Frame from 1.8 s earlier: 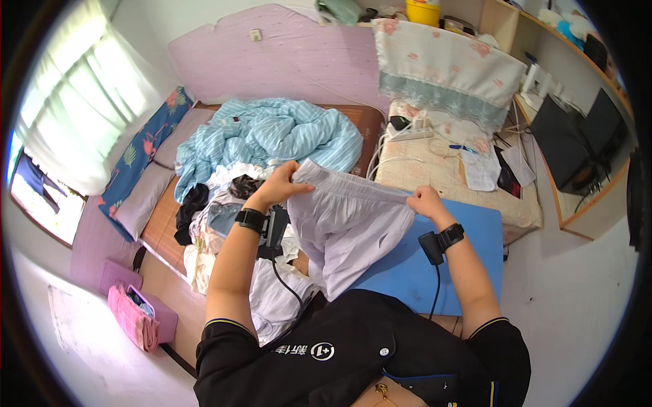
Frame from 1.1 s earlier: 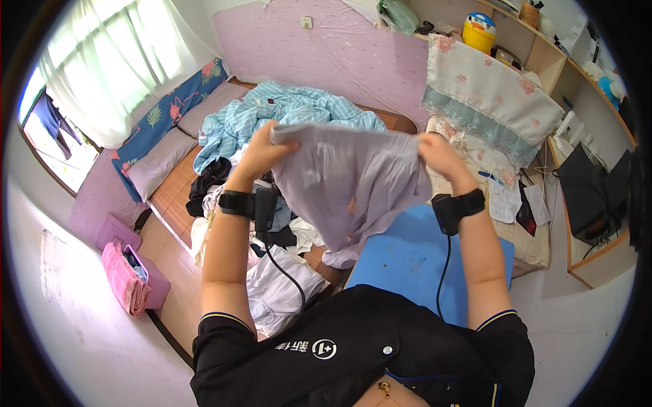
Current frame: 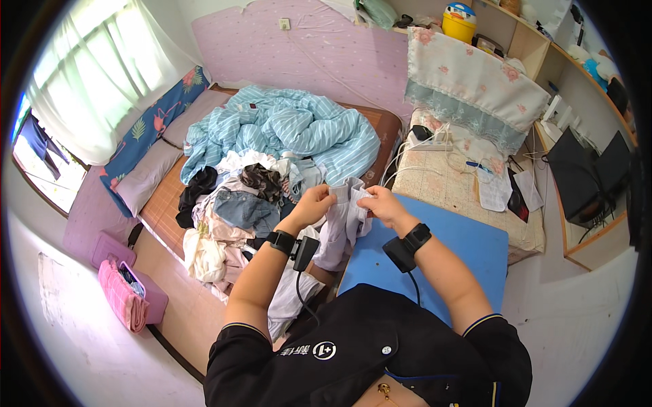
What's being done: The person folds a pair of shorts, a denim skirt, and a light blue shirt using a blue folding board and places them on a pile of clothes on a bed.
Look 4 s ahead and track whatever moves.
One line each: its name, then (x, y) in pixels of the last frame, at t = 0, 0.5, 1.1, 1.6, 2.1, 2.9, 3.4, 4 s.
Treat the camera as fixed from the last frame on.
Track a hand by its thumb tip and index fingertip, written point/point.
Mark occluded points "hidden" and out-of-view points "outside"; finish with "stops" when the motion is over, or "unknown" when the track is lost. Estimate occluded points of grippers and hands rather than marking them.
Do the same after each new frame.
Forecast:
light lavender-gray shorts: (342, 219) (342, 226) (342, 232) (342, 234) (346, 237) (334, 200) (317, 187) (332, 194)
left hand: (334, 195)/(336, 195) (331, 208)/(344, 195) (336, 211)/(339, 207) (341, 211)/(337, 204) (346, 220)/(348, 200) (304, 170)/(301, 154) (276, 118)/(277, 89) (326, 174)/(310, 155)
right hand: (358, 199)/(358, 194) (354, 205)/(357, 194) (345, 212)/(350, 201) (349, 215)/(356, 213) (352, 216)/(351, 212) (365, 159)/(369, 147) (346, 144)/(345, 120) (367, 106)/(357, 107)

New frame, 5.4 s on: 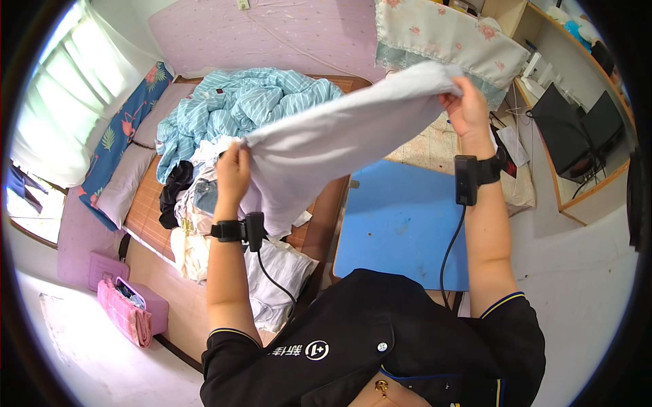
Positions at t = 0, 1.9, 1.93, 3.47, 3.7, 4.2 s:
light lavender-gray shorts: (331, 140) (421, 228) (422, 228) (413, 221) (412, 230) (407, 231)
left hand: (243, 147)/(246, 142) (472, 252)/(482, 227) (472, 252)/(482, 227) (437, 235)/(437, 224) (401, 209)/(407, 219) (410, 224)/(409, 218)
right hand: (456, 74)/(447, 71) (498, 255)/(494, 256) (497, 255)/(494, 256) (472, 222)/(474, 217) (416, 252)/(420, 235) (451, 243)/(456, 232)

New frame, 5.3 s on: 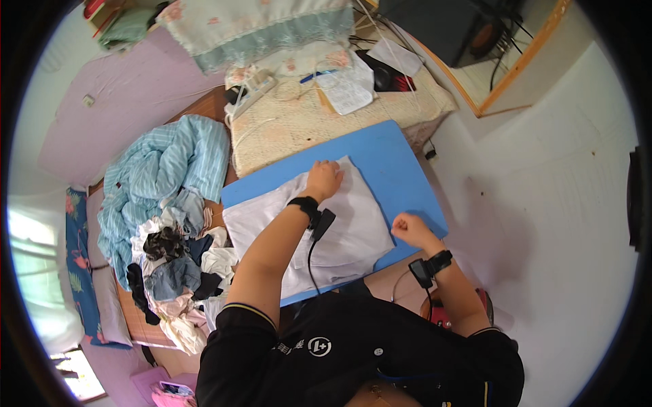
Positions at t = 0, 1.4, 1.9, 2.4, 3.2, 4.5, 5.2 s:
light lavender-gray shorts: (318, 232) (329, 230) (331, 232) (329, 231) (321, 220) (307, 226) (342, 215)
left hand: (341, 170)/(334, 168) (352, 154)/(349, 161) (369, 166)/(359, 167) (340, 153)/(333, 155) (332, 240)/(323, 207) (242, 263)/(248, 264) (291, 227)/(299, 228)
right hand: (392, 229)/(395, 225) (397, 242)/(397, 237) (400, 250)/(402, 246) (397, 246)/(399, 236) (405, 178)/(412, 181) (301, 254)/(301, 236) (342, 223)/(341, 213)

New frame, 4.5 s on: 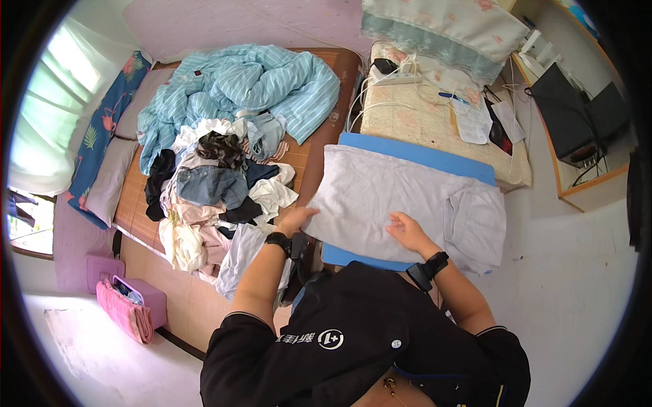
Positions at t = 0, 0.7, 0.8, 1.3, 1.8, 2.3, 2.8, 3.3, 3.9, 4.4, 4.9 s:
light lavender-gray shorts: (402, 207) (437, 213) (439, 216) (446, 220) (447, 218) (442, 219) (447, 214) (444, 212) (435, 210) (442, 220) (439, 220)
left hand: (318, 208)/(319, 212) (400, 200)/(400, 204) (391, 201)/(389, 202) (384, 242)/(384, 231) (383, 240)/(386, 233) (380, 245)/(377, 242) (381, 246)/(383, 242) (385, 240)/(386, 235) (364, 245)/(361, 236) (370, 254)/(371, 245) (383, 186)/(374, 184)
right hand: (387, 228)/(391, 213) (430, 220)/(430, 212) (438, 236)/(437, 228) (448, 237)/(447, 229) (439, 217)/(444, 209) (433, 176)/(439, 173) (400, 212)/(399, 205) (394, 178)/(399, 159) (406, 162)/(408, 158) (461, 239)/(467, 234) (458, 228)/(463, 218)

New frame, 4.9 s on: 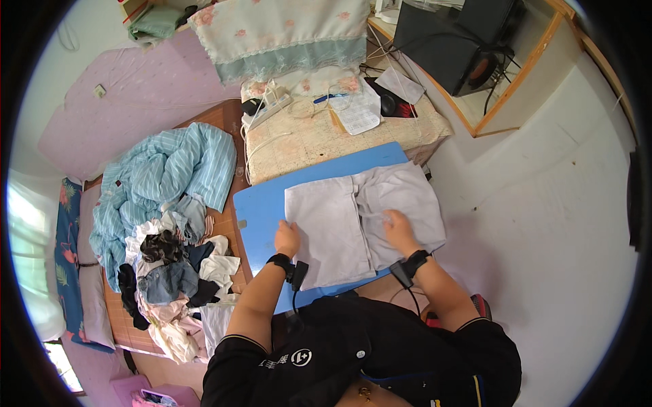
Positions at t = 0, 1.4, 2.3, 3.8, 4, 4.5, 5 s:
light lavender-gray shorts: (362, 224) (325, 237) (323, 236) (320, 234) (322, 234) (322, 231) (311, 231)
left hand: (294, 220)/(286, 222) (309, 200)/(300, 194) (310, 284)/(307, 274) (331, 244)/(328, 232) (352, 248)/(359, 225) (343, 246)/(334, 217) (331, 227)/(336, 227)
right hand: (385, 221)/(385, 209) (355, 257)/(355, 244) (357, 254)/(355, 242) (356, 220)/(360, 201) (358, 218)/(361, 198) (400, 228)/(400, 218) (337, 217)/(334, 192)

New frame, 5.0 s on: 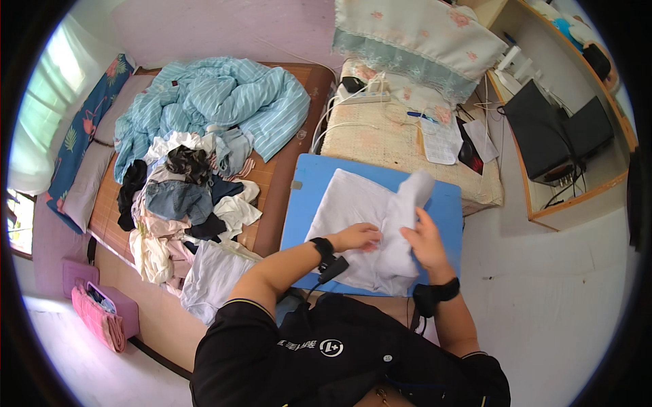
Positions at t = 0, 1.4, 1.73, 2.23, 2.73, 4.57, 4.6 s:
light lavender-gray shorts: (365, 226) (325, 227) (322, 228) (288, 229) (213, 285) (233, 282) (233, 282)
left hand: (381, 232)/(380, 233) (275, 198)/(261, 192) (288, 229)/(289, 241) (246, 245)/(241, 243) (194, 314)/(192, 315) (188, 243)/(182, 242) (188, 238)/(182, 237)
right hand: (403, 227)/(408, 204) (364, 228)/(370, 224) (363, 218)/(378, 203) (318, 218)/(317, 209) (230, 260)/(228, 250) (198, 210)/(198, 207) (201, 211)/(202, 208)

